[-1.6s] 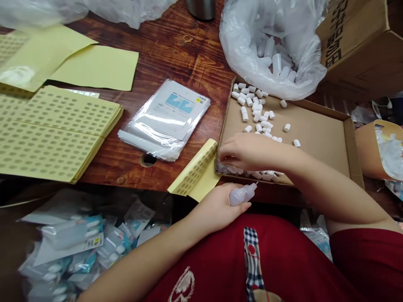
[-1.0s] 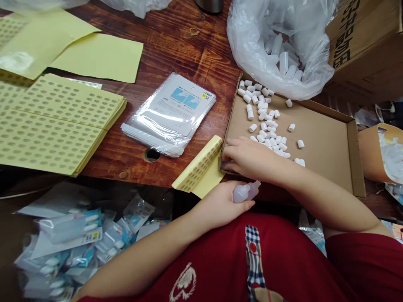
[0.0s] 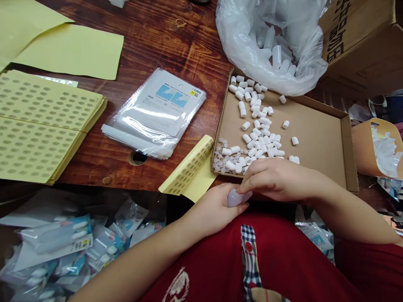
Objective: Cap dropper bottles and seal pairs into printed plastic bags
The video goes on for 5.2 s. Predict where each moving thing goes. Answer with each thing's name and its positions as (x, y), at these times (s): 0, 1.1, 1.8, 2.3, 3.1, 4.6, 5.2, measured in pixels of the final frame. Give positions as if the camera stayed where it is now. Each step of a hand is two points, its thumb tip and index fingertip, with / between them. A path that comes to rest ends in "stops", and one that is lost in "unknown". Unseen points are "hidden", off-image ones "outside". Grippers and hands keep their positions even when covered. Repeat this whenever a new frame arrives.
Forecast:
pair of translucent dropper bottles: (237, 197) (241, 196) (260, 197) (265, 202) (268, 207) (267, 203) (269, 209)
white bottle cap: (295, 159) (295, 159) (309, 163) (287, 196) (284, 203) (279, 195) (283, 199)
white bottle cap: (295, 141) (295, 141) (295, 141) (295, 141) (295, 141) (295, 139) (283, 203)
left hand: (248, 204)/(246, 197) (255, 209)/(249, 200) (279, 208)/(270, 203) (282, 221)/(268, 213) (283, 229)/(269, 220) (284, 220)/(267, 216) (285, 229)/(272, 219)
right hand: (250, 190)/(237, 197) (297, 152)/(291, 150) (304, 166)/(304, 162) (294, 204)/(285, 194) (290, 210)/(278, 202) (293, 142)/(292, 138) (285, 204)/(273, 200)

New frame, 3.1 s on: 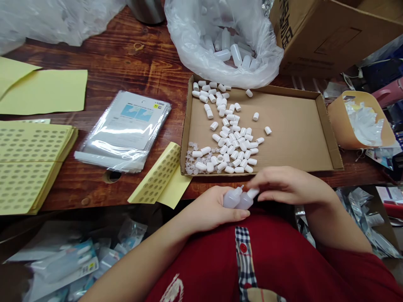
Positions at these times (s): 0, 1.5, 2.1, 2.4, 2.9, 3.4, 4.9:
pair of translucent dropper bottles: (238, 200) (235, 195) (238, 202) (240, 202) (237, 202) (233, 207) (259, 189)
white bottle cap: (253, 193) (248, 185) (252, 189) (254, 191) (252, 192) hidden (286, 197)
white bottle cap: (268, 130) (267, 127) (242, 193) (242, 190) (239, 191) hidden (265, 185)
left hand: (251, 218)/(242, 212) (250, 209)/(239, 208) (252, 218)/(244, 211) (253, 220)/(245, 214) (250, 222)/(242, 216) (245, 225)/(240, 218) (134, 120)/(98, 114)
right hand: (255, 199)/(249, 193) (267, 131)/(267, 128) (247, 193)/(236, 192) (241, 202)/(237, 191) (234, 201)/(234, 195) (229, 200)/(237, 198) (245, 197)/(240, 178)

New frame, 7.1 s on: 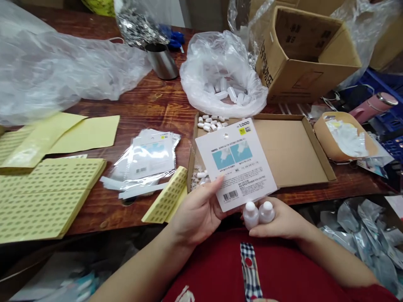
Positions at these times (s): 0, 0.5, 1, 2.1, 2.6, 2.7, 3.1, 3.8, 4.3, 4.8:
pair of translucent dropper bottles: (258, 215) (256, 219) (248, 215) (239, 210) hidden hidden hidden hidden hidden hidden
printed plastic packaging bag: (236, 166) (237, 179) (224, 181) (221, 182) (227, 188) (227, 188) (231, 187) (234, 197) (236, 202) (246, 193)
white adhesive liner strip: hidden hidden hidden hidden hidden hidden (245, 228) (249, 241) (253, 240) (256, 239)
left hand: (225, 175)/(238, 166) (232, 186)/(249, 180) (220, 189)/(238, 183) (227, 190)/(237, 180) (238, 203)/(244, 193) (238, 205)/(242, 191) (247, 214)/(247, 194) (238, 199)/(236, 173) (237, 202)/(239, 176) (250, 203)/(249, 180)
right hand: (250, 238)/(242, 212) (256, 240)/(236, 213) (244, 234)/(233, 219) (234, 229)/(249, 160) (241, 204)/(240, 172) (245, 210)/(238, 174) (259, 193)/(251, 182) (262, 202)/(254, 182) (256, 205)/(250, 194) (272, 197)/(258, 181)

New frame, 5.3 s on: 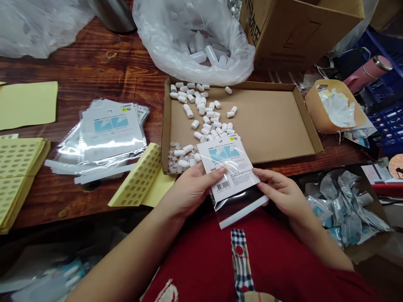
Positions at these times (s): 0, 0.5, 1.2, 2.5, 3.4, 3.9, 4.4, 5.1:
printed plastic packaging bag: (230, 174) (233, 181) (231, 172) (232, 165) (235, 166) stops
white adhesive liner strip: (244, 212) (240, 221) (229, 214) (228, 211) (340, 105) hidden hidden hidden
left hand: (228, 169)/(231, 158) (236, 176)/(240, 165) (222, 194)/(225, 188) (227, 183)/(227, 179) (232, 184)/(231, 180) (231, 183)/(231, 180) (232, 185)/(231, 186) (228, 187)/(233, 184)
right hand: (258, 187)/(250, 171) (242, 205)/(230, 184) (237, 196)/(226, 184) (233, 213)/(230, 217) (342, 106)/(341, 102) (360, 95)/(363, 89) (234, 194)/(222, 177) (238, 213)/(231, 209)

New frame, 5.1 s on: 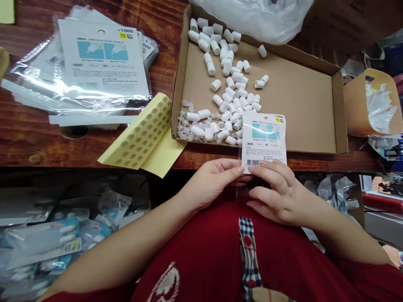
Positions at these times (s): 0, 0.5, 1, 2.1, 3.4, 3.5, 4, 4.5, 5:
printed plastic packaging bag: (263, 146) (265, 147) (265, 146) (262, 150) (262, 152) (262, 152) (264, 152) (263, 155) (255, 155)
left hand: (251, 168)/(253, 166) (255, 178)/(259, 177) (251, 180)/(258, 180) (249, 184)/(259, 182) (246, 190)/(255, 190) (245, 190)/(254, 191) (249, 186)/(249, 195) (247, 181)/(245, 179) (252, 184)/(251, 178)
right hand: (254, 199)/(249, 193) (250, 184)/(249, 186) (249, 170)/(248, 173) (253, 179)/(250, 183) (247, 176)/(244, 178) (247, 175)/(244, 178) (245, 172)/(244, 174) (280, 193)/(280, 184) (278, 186)/(278, 188)

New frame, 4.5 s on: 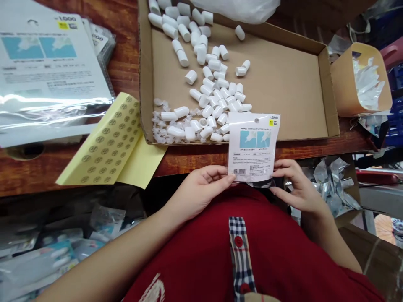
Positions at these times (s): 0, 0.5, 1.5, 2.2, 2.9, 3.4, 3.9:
printed plastic packaging bag: (253, 148) (245, 150) (240, 160) (256, 168) (233, 124) outside outside
left hand: (238, 179)/(237, 177) (245, 181)/(244, 175) (228, 180)/(233, 182) (220, 191)/(243, 179) (197, 174)/(221, 134) unknown
right hand: (275, 186)/(273, 176) (273, 179)/(273, 180) (269, 178)/(264, 180) (298, 188)/(294, 183) (304, 134)/(289, 132) unknown

